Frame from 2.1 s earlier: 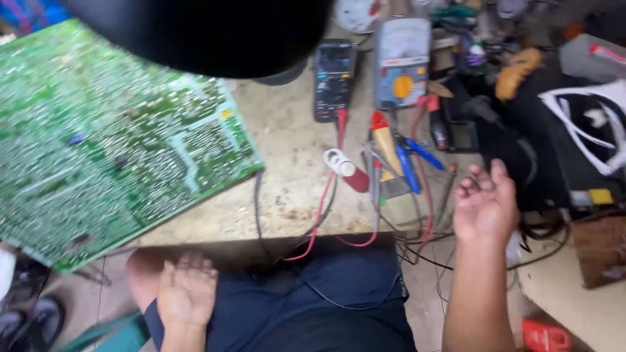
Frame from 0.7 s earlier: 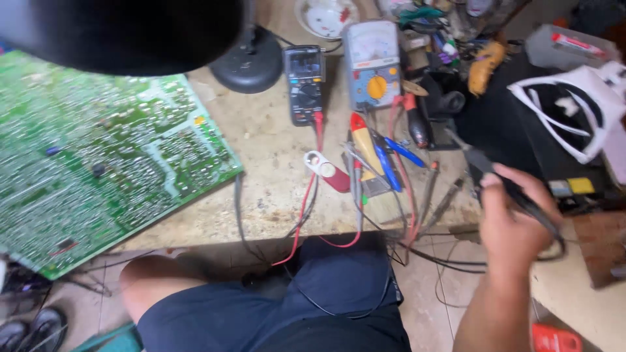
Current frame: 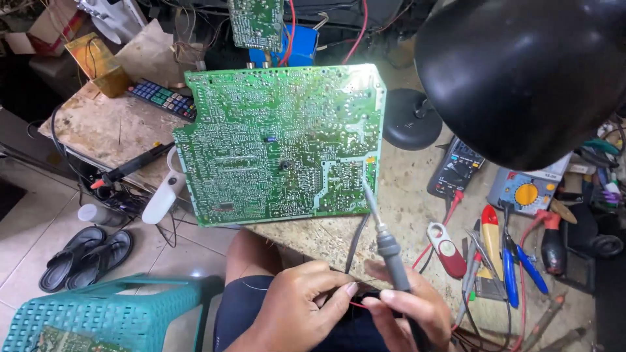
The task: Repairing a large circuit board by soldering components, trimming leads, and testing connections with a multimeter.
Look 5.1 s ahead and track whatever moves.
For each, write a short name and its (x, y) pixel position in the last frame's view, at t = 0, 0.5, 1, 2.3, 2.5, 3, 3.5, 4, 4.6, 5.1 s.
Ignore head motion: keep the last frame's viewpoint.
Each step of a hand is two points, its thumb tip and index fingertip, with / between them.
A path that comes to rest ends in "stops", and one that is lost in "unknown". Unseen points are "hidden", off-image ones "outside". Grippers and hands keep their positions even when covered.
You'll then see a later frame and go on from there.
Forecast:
grey and black soldering iron: (393, 262) (441, 221) (444, 177) (410, 187) (409, 187) (408, 186) (414, 190) (411, 188) (409, 187) (417, 188)
thin solder wire: (266, 288) (291, 202) (302, 158) (311, 150) stops
left hand: (353, 287)/(356, 288) (280, 215)/(278, 208) (294, 163)/(295, 158) (305, 151)/(305, 148) (305, 151)/(305, 149) (306, 151)/(305, 149) (305, 149)/(305, 147) (308, 151)/(307, 148) (310, 152)/(308, 149) (306, 149)/(306, 146)
right hand: (375, 302)/(389, 297) (411, 241)/(429, 237) (448, 174)/(438, 163) (403, 183)/(400, 175) (402, 183)/(401, 175) (401, 183)/(400, 174) (407, 186)/(405, 177) (403, 183)/(402, 175) (403, 183)/(401, 175) (414, 184)/(412, 177)

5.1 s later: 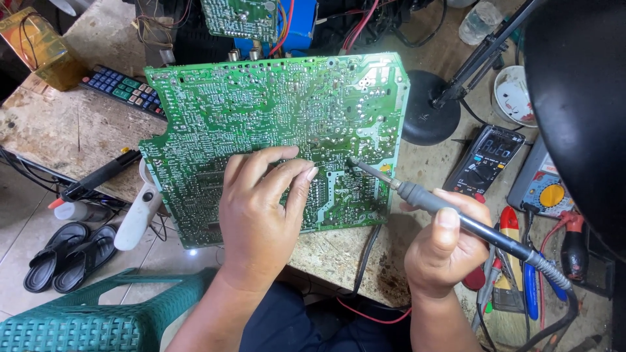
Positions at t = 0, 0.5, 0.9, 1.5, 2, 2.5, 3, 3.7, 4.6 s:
grey and black soldering iron: (445, 210) (434, 209) (432, 208) (436, 211) (431, 209) (445, 208) (461, 210) (431, 213) (430, 212)
right hand: (445, 211)/(438, 195) (428, 210)/(425, 194) (426, 210)/(424, 194) (432, 212)/(429, 196) (426, 211)/(423, 195) (443, 210)/(438, 193) (458, 209)/(450, 194) (427, 210)/(424, 198) (425, 210)/(420, 197)

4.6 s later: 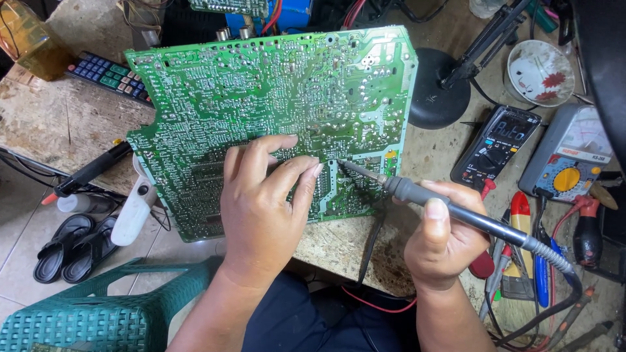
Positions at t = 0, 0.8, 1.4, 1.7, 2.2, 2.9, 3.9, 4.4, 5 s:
grey and black soldering iron: (437, 203) (445, 204) (436, 202) (435, 202) (433, 205) (433, 206) (454, 208) (445, 206) (445, 206)
left hand: (316, 163)/(313, 163) (314, 159)/(313, 158) (315, 160)/(312, 158) (314, 160)/(313, 159) (314, 159)/(313, 158) (313, 158)/(312, 156) (318, 161)/(316, 159) (325, 166)/(326, 161) (325, 165)/(327, 159)
right hand: (432, 202)/(427, 188) (443, 205)/(440, 188) (432, 204)/(428, 186) (432, 206)/(430, 188) (431, 208)/(431, 189) (431, 207)/(430, 190) (454, 210)/(452, 193) (443, 206)/(437, 190) (442, 205)/(436, 189)

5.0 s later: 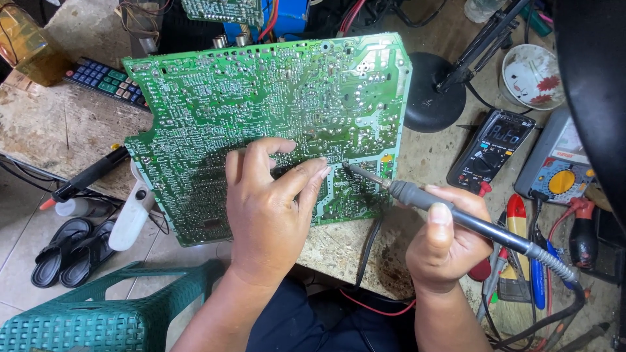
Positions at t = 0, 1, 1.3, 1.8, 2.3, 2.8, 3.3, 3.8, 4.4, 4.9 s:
grey and black soldering iron: (441, 208) (443, 211) (442, 207) (442, 207) (477, 208) (471, 203) (466, 203) (448, 200) (426, 214) (421, 213)
thin solder wire: (331, 163) (330, 159) (334, 160) (335, 159) (283, 166) (105, 291) (212, 280) (250, 198) (299, 169) (300, 166)
left hand: (323, 168)/(324, 162) (320, 163)/(324, 158) (325, 164)/(329, 158) (325, 164)/(330, 157) (270, 173)/(281, 149) (123, 272)/(95, 284) (133, 275)/(152, 262) (231, 218)/(232, 200) (291, 171)/(289, 171) (293, 167)/(292, 169)
right hand: (438, 207)/(433, 191) (443, 213)/(439, 197) (440, 208)/(436, 193) (441, 209)/(437, 193) (480, 212)/(473, 191) (477, 210)/(472, 185) (471, 208)/(462, 180) (436, 200)/(445, 184) (415, 213)/(423, 201) (408, 212)/(416, 199)

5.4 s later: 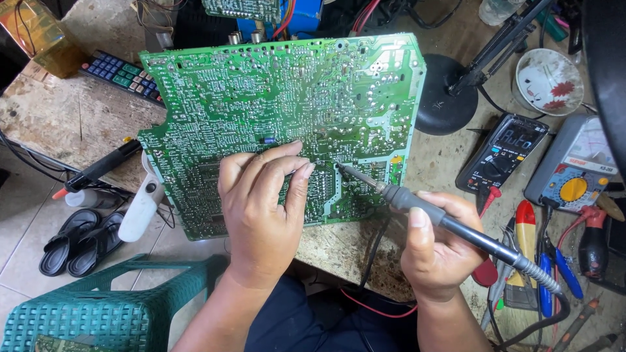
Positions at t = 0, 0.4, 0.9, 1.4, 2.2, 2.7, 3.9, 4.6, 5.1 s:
grey and black soldering iron: (431, 213) (431, 213) (433, 213) (457, 214) (433, 214) (431, 214) (431, 214) (447, 215) (433, 215)
right hand: (418, 212)/(427, 199) (417, 212)/(427, 199) (423, 213)/(432, 200) (449, 212)/(458, 199) (419, 214)/(430, 200) (419, 215)/(429, 200) (421, 215)/(430, 201) (434, 214)/(443, 203) (419, 215)/(430, 200)

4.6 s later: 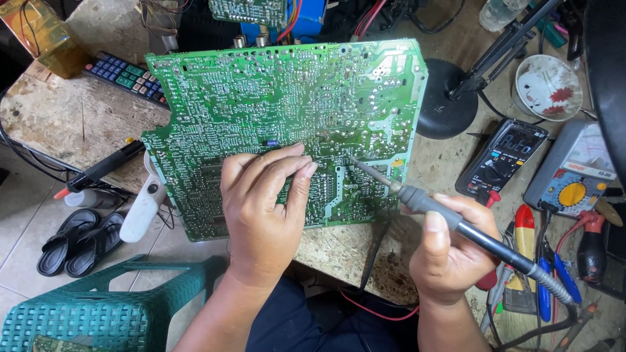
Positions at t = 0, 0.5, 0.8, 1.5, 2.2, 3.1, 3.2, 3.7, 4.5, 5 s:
grey and black soldering iron: (445, 216) (431, 216) (432, 215) (507, 228) (521, 267) (499, 255) (498, 254) (498, 254) outside outside
thin solder wire: (316, 161) (318, 161) (319, 161) (253, 252) (253, 252) hidden hidden hidden hidden hidden
white magnifying glass: (153, 190) (153, 190) (153, 190) (153, 190) (234, 239) (338, 215) (337, 215) (339, 217) (367, 287) (378, 290)
left hand: (310, 163)/(311, 161) (313, 163)/(313, 160) (312, 163)/(313, 160) (115, 240)/(72, 232) (235, 271)/(195, 246) (322, 249)/(297, 212) (321, 250)/(296, 212) (321, 251)/(296, 214) (352, 309)/(336, 276) (364, 316)/(344, 277)
right hand: (432, 215)/(441, 204) (418, 216)/(429, 201) (418, 215)/(429, 200) (510, 239)/(515, 215) (519, 274)/(535, 260) (491, 258)/(510, 246) (493, 257)/(510, 245) (492, 257)/(509, 245) outside outside

